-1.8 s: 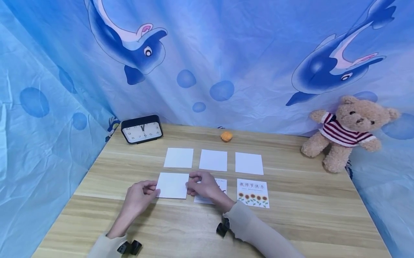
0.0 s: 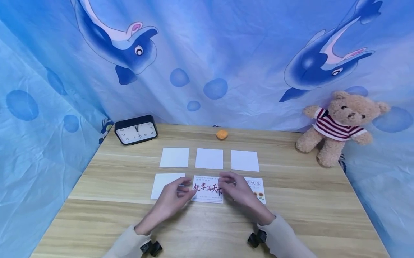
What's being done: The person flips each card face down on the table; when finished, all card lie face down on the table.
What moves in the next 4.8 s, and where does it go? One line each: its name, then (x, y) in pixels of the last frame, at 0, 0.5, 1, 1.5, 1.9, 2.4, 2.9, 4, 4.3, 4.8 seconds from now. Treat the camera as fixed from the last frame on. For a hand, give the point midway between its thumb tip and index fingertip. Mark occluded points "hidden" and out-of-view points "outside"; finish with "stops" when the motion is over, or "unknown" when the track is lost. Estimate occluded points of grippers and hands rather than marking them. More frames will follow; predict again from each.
left hand: (190, 187) (194, 187) (196, 188) (195, 187) (200, 189) (198, 188) (197, 189) (200, 191) (201, 188) (197, 185)
right hand: (216, 180) (221, 183) (222, 186) (223, 186) (218, 186) (221, 187) (221, 186) (213, 178) (206, 182) (200, 186)

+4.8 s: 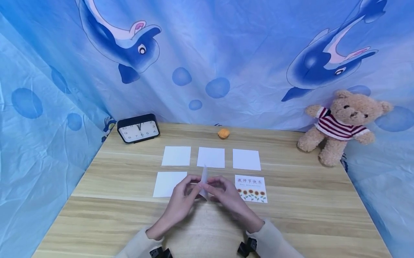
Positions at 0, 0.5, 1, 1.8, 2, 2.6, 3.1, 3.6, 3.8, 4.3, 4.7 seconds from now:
left hand: (199, 183) (195, 182) (190, 182) (189, 186) (189, 186) (191, 186) (192, 185) (195, 186) (202, 185) (221, 186) (230, 189)
right hand: (202, 185) (208, 183) (220, 182) (220, 181) (220, 180) (220, 180) (223, 180) (235, 178) (242, 177) (258, 181) (265, 184)

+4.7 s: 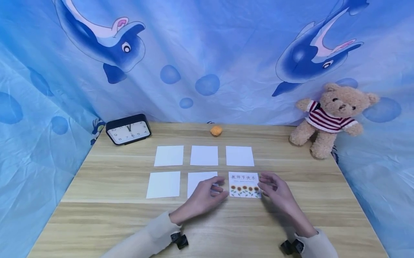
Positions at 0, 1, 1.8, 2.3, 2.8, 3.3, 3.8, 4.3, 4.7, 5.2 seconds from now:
left hand: (223, 187) (231, 187) (234, 189) (236, 189) (238, 187) (238, 184) (230, 179) (223, 182) (223, 184) (225, 189)
right hand: (258, 180) (258, 183) (261, 179) (257, 175) (247, 179) (239, 181) (246, 179) (252, 180) stops

